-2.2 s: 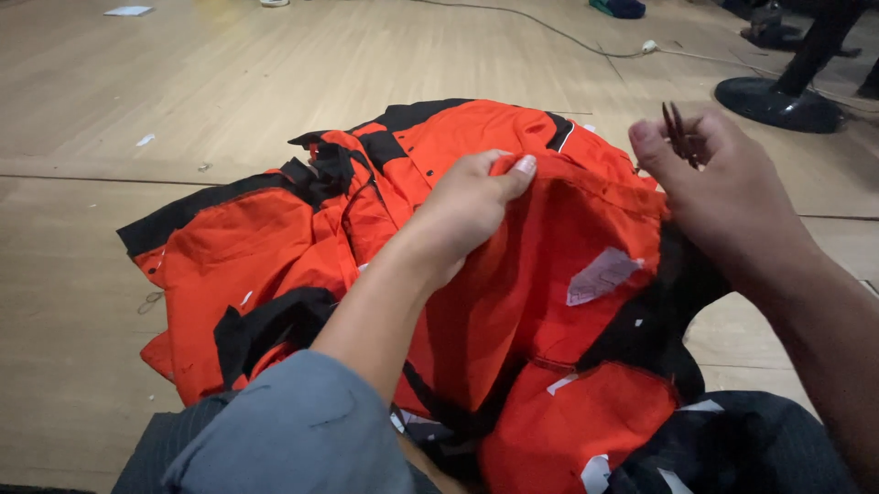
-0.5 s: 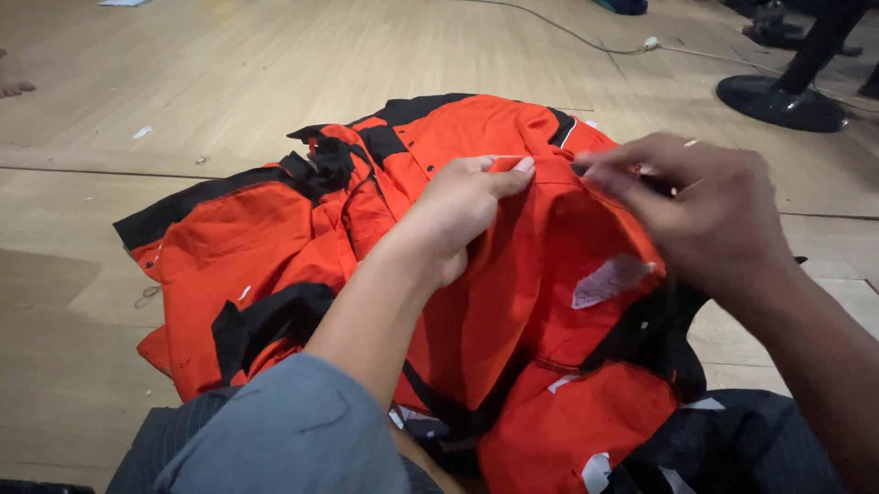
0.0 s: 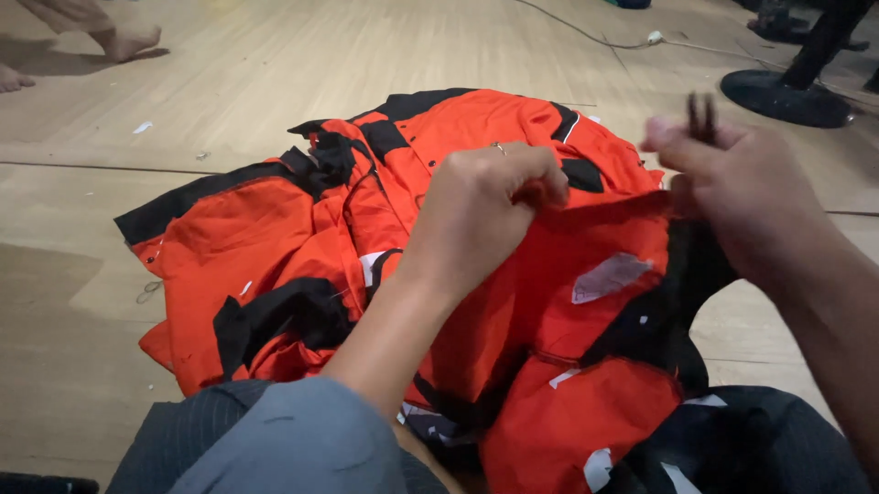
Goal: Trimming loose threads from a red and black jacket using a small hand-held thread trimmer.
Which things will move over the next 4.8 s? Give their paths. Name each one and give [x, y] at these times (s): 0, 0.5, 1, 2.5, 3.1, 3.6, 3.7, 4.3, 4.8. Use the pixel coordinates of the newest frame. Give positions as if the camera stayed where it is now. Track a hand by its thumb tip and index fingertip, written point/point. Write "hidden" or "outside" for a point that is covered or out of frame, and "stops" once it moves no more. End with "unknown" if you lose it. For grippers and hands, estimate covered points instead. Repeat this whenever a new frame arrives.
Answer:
red and black jacket: [474, 281] [482, 286] [484, 287] [467, 272] stops
small black thread trimmer: [702, 123] [650, 162] [630, 167] [645, 149] [625, 177] [660, 128] [614, 174] [649, 113] [568, 239]
left hand: [535, 200]/[558, 191] [521, 189]/[544, 205] [525, 189]/[547, 205] [510, 160]/[504, 154] [489, 153]/[479, 153] [463, 159]/[459, 161] [470, 155]/[465, 157] [484, 153]/[479, 152] [475, 162]/[475, 158]
right hand: [655, 133]/[646, 159] [599, 181]/[591, 201] [613, 194]/[596, 192] [607, 191]/[613, 170] [601, 207]/[613, 210] [605, 154]/[627, 180] [566, 187]/[587, 213] [623, 138]/[625, 160] [552, 276]/[547, 245]

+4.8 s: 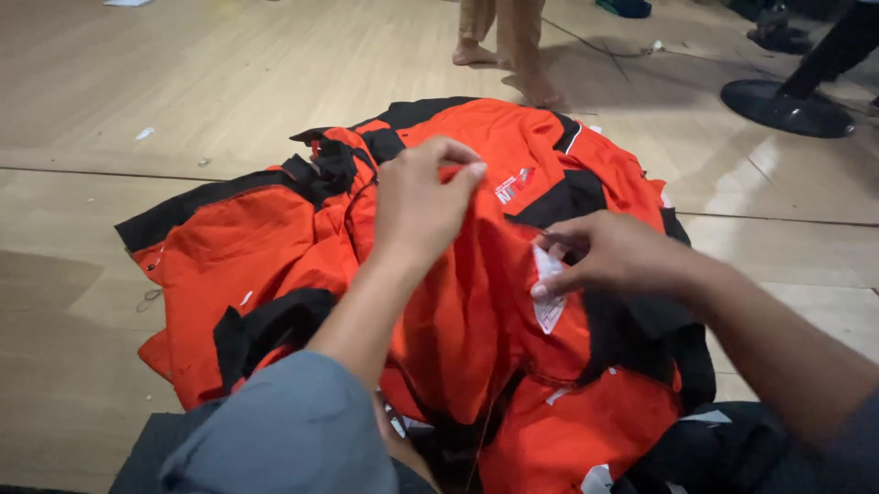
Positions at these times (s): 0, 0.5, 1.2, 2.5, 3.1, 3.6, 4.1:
red and black jacket: [460, 281] [424, 275] [452, 275] [477, 294] [502, 300] [475, 300] [478, 300]
small black thread trimmer: [567, 247] [610, 213] [678, 114] [645, 187] [666, 133] [631, 159] [649, 175]
left hand: [473, 171]/[473, 167] [527, 220]/[510, 232] [594, 330]/[521, 236] [544, 199]/[542, 175] [571, 194]/[562, 217] [572, 218]/[553, 235] [561, 191]/[560, 204]
right hand: [551, 284]/[546, 253] [574, 271]/[574, 236] [649, 121]/[650, 151] [588, 222]/[603, 219] [615, 145]/[616, 184] [599, 164]/[594, 189] [610, 191]/[606, 209]

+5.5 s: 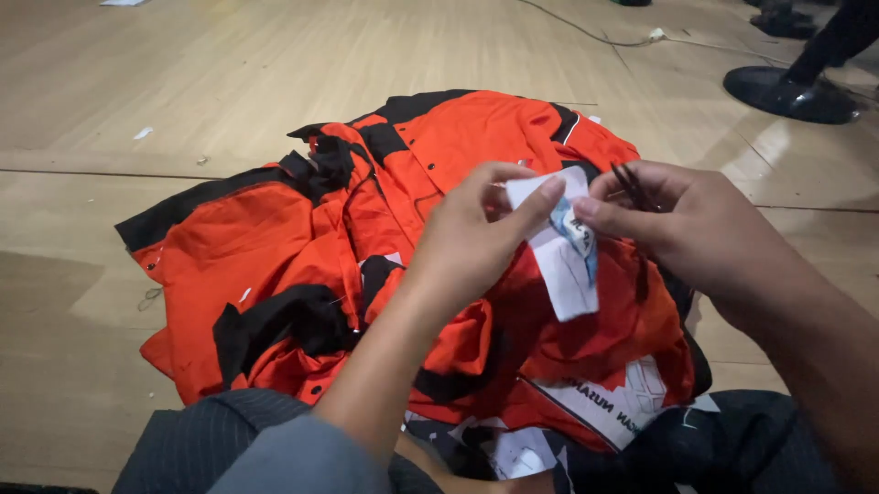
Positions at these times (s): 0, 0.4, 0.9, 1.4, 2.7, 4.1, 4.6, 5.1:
red and black jacket: [481, 302] [482, 306] [479, 303] [487, 307] [445, 283] [429, 280] [481, 294] [473, 296]
small black thread trimmer: [635, 191] [643, 243] [642, 227] [644, 224] [640, 244] [659, 154] [683, 192] [663, 154]
torn white paper scrap: hidden hidden hidden hidden hidden [631, 156] [650, 189] [650, 439]
left hand: [553, 198]/[527, 188] [541, 217]/[532, 214] [541, 211]/[534, 206] [552, 218]/[554, 220] [559, 218]/[569, 225] [556, 207]/[515, 233] [542, 152]/[521, 163] [591, 211]/[557, 161]
right hand: [586, 215]/[587, 217] [609, 191]/[592, 209] [595, 213]/[590, 234] [596, 217]/[590, 234] [585, 220]/[582, 241] [618, 157]/[615, 192] [647, 208]/[657, 180] [623, 181]/[624, 187]

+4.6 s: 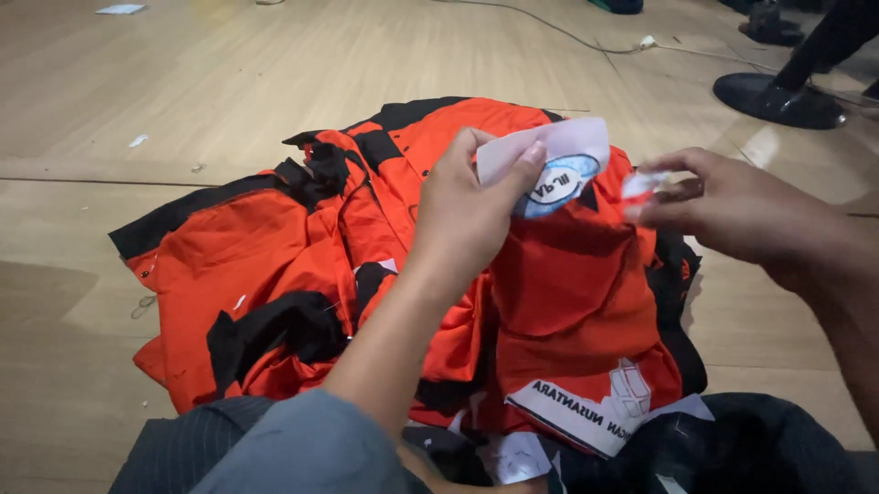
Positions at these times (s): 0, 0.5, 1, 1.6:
small black thread trimmer: [673, 192] [652, 155] [715, 141] [659, 192]
torn white paper scrap: [640, 189] [642, 436] hidden hidden
left hand: [533, 154]/[512, 165] [581, 210]/[548, 163] [565, 198]/[557, 183] [564, 231]/[548, 222]
right hand: [637, 208]/[648, 180] [613, 182]/[614, 187] [654, 174]/[653, 175] [636, 199]/[630, 203]

